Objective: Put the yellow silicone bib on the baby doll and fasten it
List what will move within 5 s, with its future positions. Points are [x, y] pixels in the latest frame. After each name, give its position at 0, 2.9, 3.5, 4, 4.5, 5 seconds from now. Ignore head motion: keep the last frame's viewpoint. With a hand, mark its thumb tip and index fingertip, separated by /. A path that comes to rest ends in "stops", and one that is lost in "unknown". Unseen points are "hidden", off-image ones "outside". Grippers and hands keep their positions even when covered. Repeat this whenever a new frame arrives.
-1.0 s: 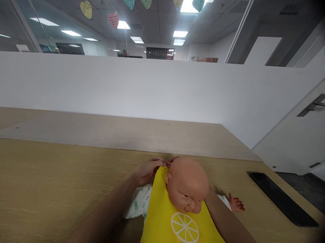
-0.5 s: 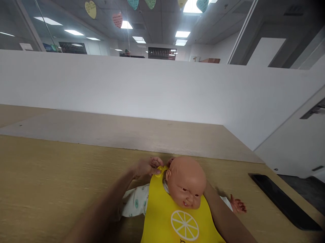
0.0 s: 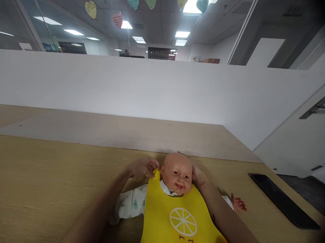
baby doll in white patterned pajamas: [177, 196] outside outside hidden hidden hidden
yellow silicone bib with orange pocket: [179, 220] [179, 225] outside hidden hidden hidden
right hand: [178, 153]/[172, 156] [207, 222]/[200, 218] outside unknown

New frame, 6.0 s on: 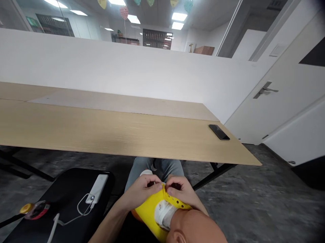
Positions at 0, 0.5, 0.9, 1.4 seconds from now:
left hand: [165, 188]/[162, 192] [162, 197]/[165, 193] [158, 196]/[166, 187] [160, 197]/[155, 200]

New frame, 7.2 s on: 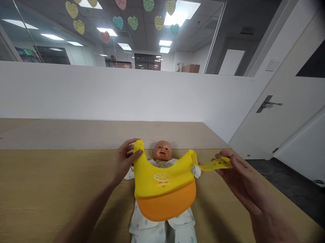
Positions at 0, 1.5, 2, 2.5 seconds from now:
baby doll in white patterned pajamas: [162, 192] [162, 192] [162, 192] [163, 174]
left hand: [142, 150]/[139, 141] [140, 176]/[141, 172] [158, 149]/[153, 148] [164, 147]/[160, 145]

